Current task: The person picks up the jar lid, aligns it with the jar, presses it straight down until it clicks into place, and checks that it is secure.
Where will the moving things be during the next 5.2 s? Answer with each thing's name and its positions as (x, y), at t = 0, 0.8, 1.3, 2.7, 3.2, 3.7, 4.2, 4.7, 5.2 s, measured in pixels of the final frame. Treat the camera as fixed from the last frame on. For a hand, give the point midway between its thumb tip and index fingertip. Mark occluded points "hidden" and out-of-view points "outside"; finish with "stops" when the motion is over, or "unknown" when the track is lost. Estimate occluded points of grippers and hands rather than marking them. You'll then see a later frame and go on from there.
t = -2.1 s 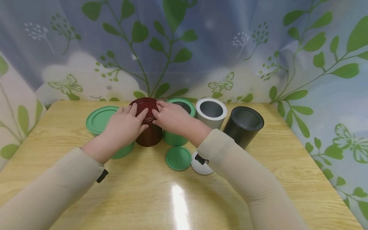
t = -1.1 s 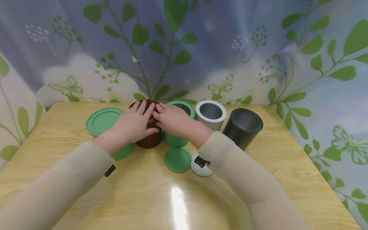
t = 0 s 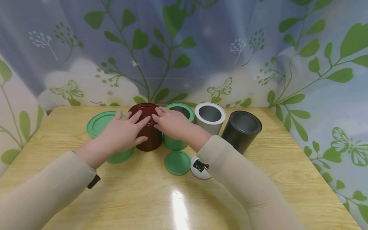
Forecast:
left hand: (150, 127) (150, 129) (143, 123) (158, 131) (168, 151) (173, 164) (177, 165) stops

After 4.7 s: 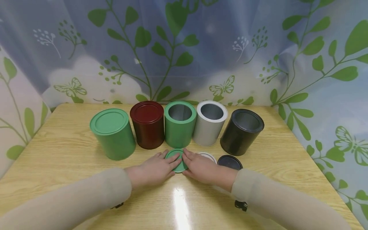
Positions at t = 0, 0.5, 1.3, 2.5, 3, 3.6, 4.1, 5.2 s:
green round lid: (178, 160) (177, 158) (179, 144) (180, 114) stops
left hand: (180, 164) (178, 161) (178, 148) (182, 118) unknown
right hand: (183, 161) (183, 159) (187, 147) (187, 117) (186, 115) (186, 114) (184, 114) (181, 114)

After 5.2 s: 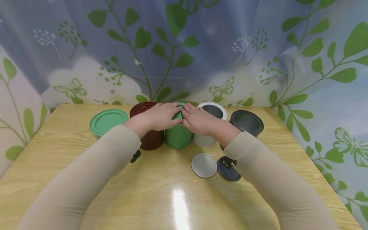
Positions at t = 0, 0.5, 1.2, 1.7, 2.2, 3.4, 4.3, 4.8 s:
left hand: (183, 114) (183, 115) (179, 116) (179, 118) (179, 118) (179, 128) (181, 132) (181, 132)

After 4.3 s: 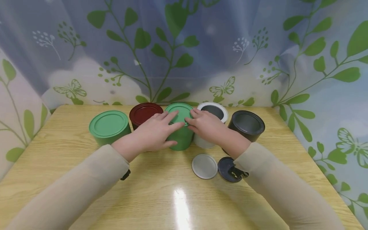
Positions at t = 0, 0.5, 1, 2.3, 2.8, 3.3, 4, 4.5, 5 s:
left hand: (181, 133) (181, 133) (181, 125) (187, 122) (181, 122) (181, 122) (182, 121) (185, 132) (197, 163)
right hand: (187, 124) (187, 124) (186, 122) (185, 120) (184, 121) (182, 122) (184, 122) (194, 134) (207, 159)

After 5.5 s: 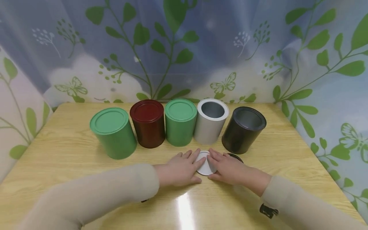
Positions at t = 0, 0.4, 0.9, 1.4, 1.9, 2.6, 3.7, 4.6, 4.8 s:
white round lid: (205, 163) (205, 162) (203, 158) (203, 152) (207, 138) (209, 125) (212, 113) (211, 110) (212, 110)
left hand: (203, 165) (203, 162) (201, 160) (202, 154) (205, 142) (207, 129) (209, 116) stops
right hand: (207, 163) (206, 163) (205, 159) (206, 153) (211, 141) (212, 129) (214, 116) unknown

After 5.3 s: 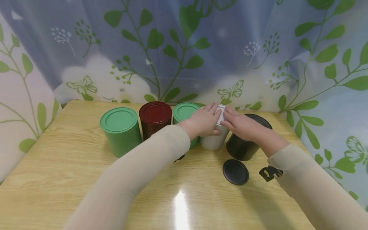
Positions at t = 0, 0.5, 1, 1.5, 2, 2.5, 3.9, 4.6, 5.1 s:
left hand: (220, 121) (219, 121) (220, 121) (220, 121) (218, 121) (213, 125) (212, 120) (211, 121) (222, 122)
right hand: (220, 116) (219, 115) (218, 115) (218, 115) (218, 115) (220, 126) (224, 122) stops

